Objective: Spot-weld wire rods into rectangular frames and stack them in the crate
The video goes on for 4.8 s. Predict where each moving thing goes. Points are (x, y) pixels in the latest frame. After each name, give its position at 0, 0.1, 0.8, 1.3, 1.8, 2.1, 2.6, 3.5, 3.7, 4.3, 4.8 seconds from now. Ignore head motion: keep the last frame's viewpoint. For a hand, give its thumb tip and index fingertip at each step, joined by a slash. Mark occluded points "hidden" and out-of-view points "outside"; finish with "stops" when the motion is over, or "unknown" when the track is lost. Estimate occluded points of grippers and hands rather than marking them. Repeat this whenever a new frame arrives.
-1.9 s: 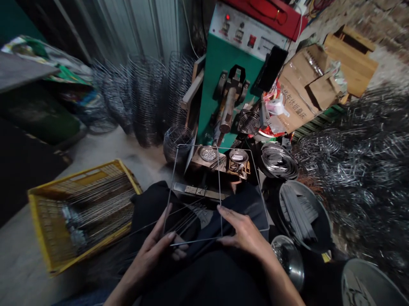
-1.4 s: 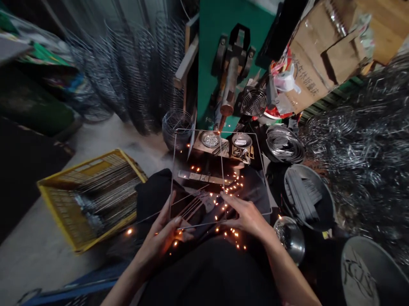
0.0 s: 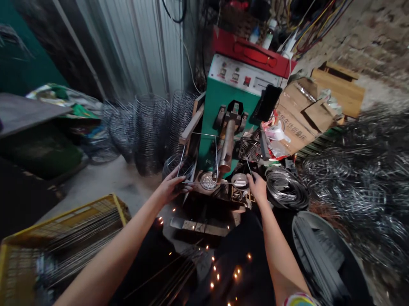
rectangular wire frame: (214, 160) (215, 161) (226, 228) (225, 223) (225, 217) (224, 214) (214, 200) (216, 196) (216, 194) (213, 191) (212, 190)
straight wire rod: (216, 159) (216, 160) (218, 246) hidden hidden hidden hidden hidden hidden hidden hidden
small metal pin: hidden hidden hidden hidden (319, 289) (265, 224) (221, 204) (221, 196) (221, 194) (220, 189) (219, 188)
right hand: (247, 174)/(248, 172) (251, 178)/(247, 180) (303, 286)/(291, 274) outside (321, 288)/(316, 289) (268, 230)/(266, 231) (221, 207)/(221, 211) (221, 196)/(220, 201) (220, 194)/(219, 199) (219, 191)/(219, 196) (219, 188)/(219, 193)

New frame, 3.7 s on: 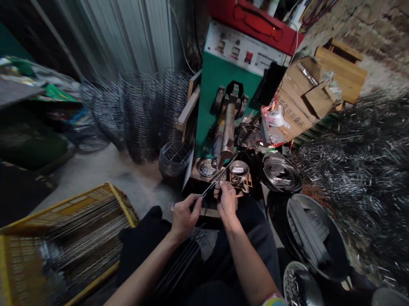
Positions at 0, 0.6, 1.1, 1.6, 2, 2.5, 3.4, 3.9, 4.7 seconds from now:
rectangular wire frame: (216, 180) (213, 178) (212, 177) (211, 181) (213, 179) (214, 179) (119, 205) (26, 264) hidden
left hand: (201, 199)/(204, 199) (200, 196)/(204, 196) (201, 192)/(203, 192) (198, 187)/(201, 190) (204, 180)/(206, 184) (204, 180)/(205, 183) (60, 236)/(67, 233) outside (146, 238)/(140, 243)
right hand: (221, 180)/(220, 185) (220, 177)/(220, 182) (220, 175)/(219, 179) (220, 174)/(221, 181) (226, 172)/(226, 177) (225, 170)/(224, 176) (201, 252)/(200, 253) (184, 269)/(185, 271) (274, 214)/(273, 210)

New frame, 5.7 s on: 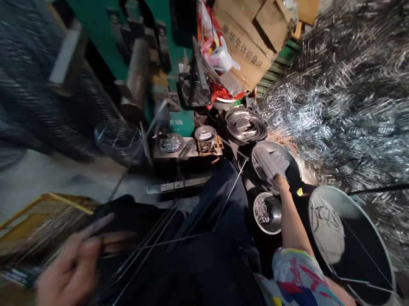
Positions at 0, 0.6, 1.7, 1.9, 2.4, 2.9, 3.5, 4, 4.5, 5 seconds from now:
rectangular wire frame: hidden (145, 212) (179, 208) (185, 207) (175, 200) (168, 197) (164, 192) (154, 154) (138, 113) (137, 112)
straight wire rod: (272, 174) (255, 169) (188, 197) (163, 208) (178, 197) (173, 193) (168, 190) (156, 153) (141, 111) (139, 109)
right hand: (272, 180)/(273, 178) (260, 184)/(259, 171) (195, 237)/(184, 214) (179, 249)/(165, 222) (189, 246)/(176, 219) (190, 242)/(171, 219) (186, 239)/(167, 216) (171, 193)/(166, 168) (164, 144)/(167, 128) (160, 138)/(163, 123)

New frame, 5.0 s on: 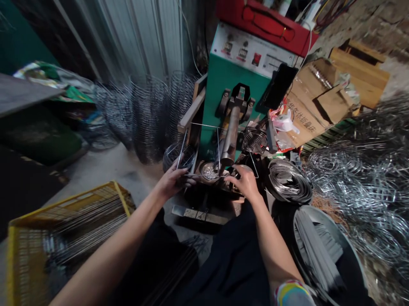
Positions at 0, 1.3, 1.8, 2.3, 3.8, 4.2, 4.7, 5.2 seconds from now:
rectangular wire frame: (217, 153) (220, 206) (221, 213) (223, 221) (210, 197) (210, 188) (210, 186) (212, 184)
straight wire rod: (219, 151) (209, 214) hidden hidden hidden hidden hidden hidden
small metal pin: hidden hidden hidden (317, 275) (223, 192) (222, 186) (222, 182) (224, 181)
right hand: (224, 178)/(229, 166) (313, 274)/(302, 269) (303, 296)/(306, 299) (309, 261)/(305, 259) (221, 194)/(222, 201) (219, 187)/(220, 193) (220, 182)/(221, 188) (223, 181)/(224, 187)

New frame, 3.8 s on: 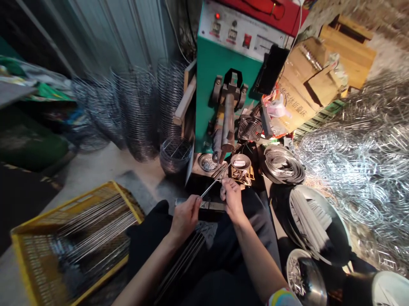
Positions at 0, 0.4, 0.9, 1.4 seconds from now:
rectangular wire frame: (212, 184) (212, 175) (212, 173) (213, 171)
small metal pin: (224, 178) (222, 172) (222, 169) (225, 168)
left hand: (200, 200)/(202, 203) (199, 195)/(201, 197) (199, 188)/(201, 191) (202, 184)/(202, 189)
right hand: (223, 180)/(224, 186) (221, 173)/(222, 179) (220, 169)/(222, 175) (224, 168)/(224, 174)

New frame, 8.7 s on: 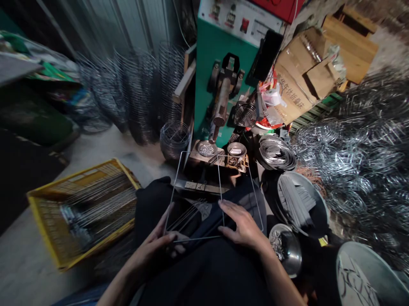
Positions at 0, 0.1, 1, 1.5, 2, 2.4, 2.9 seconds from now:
rectangular wire frame: (215, 196) (215, 197) (214, 193) (212, 190) (213, 189) (214, 185) (212, 177)
straight wire rod: (220, 193) (221, 193) (217, 191) (213, 188) (216, 186) (217, 183) (217, 176)
left hand: (178, 233)/(173, 208) (178, 234)/(173, 209) (178, 231)/(170, 207) (173, 232)/(166, 206) (175, 232)/(170, 204) (176, 230)/(168, 203) (180, 219)/(173, 193)
right hand: (221, 229)/(218, 203) (220, 229)/(217, 203) (214, 225)/(212, 200) (215, 234)/(211, 206) (220, 234)/(213, 207) (221, 231)/(214, 204) (220, 215)/(214, 195)

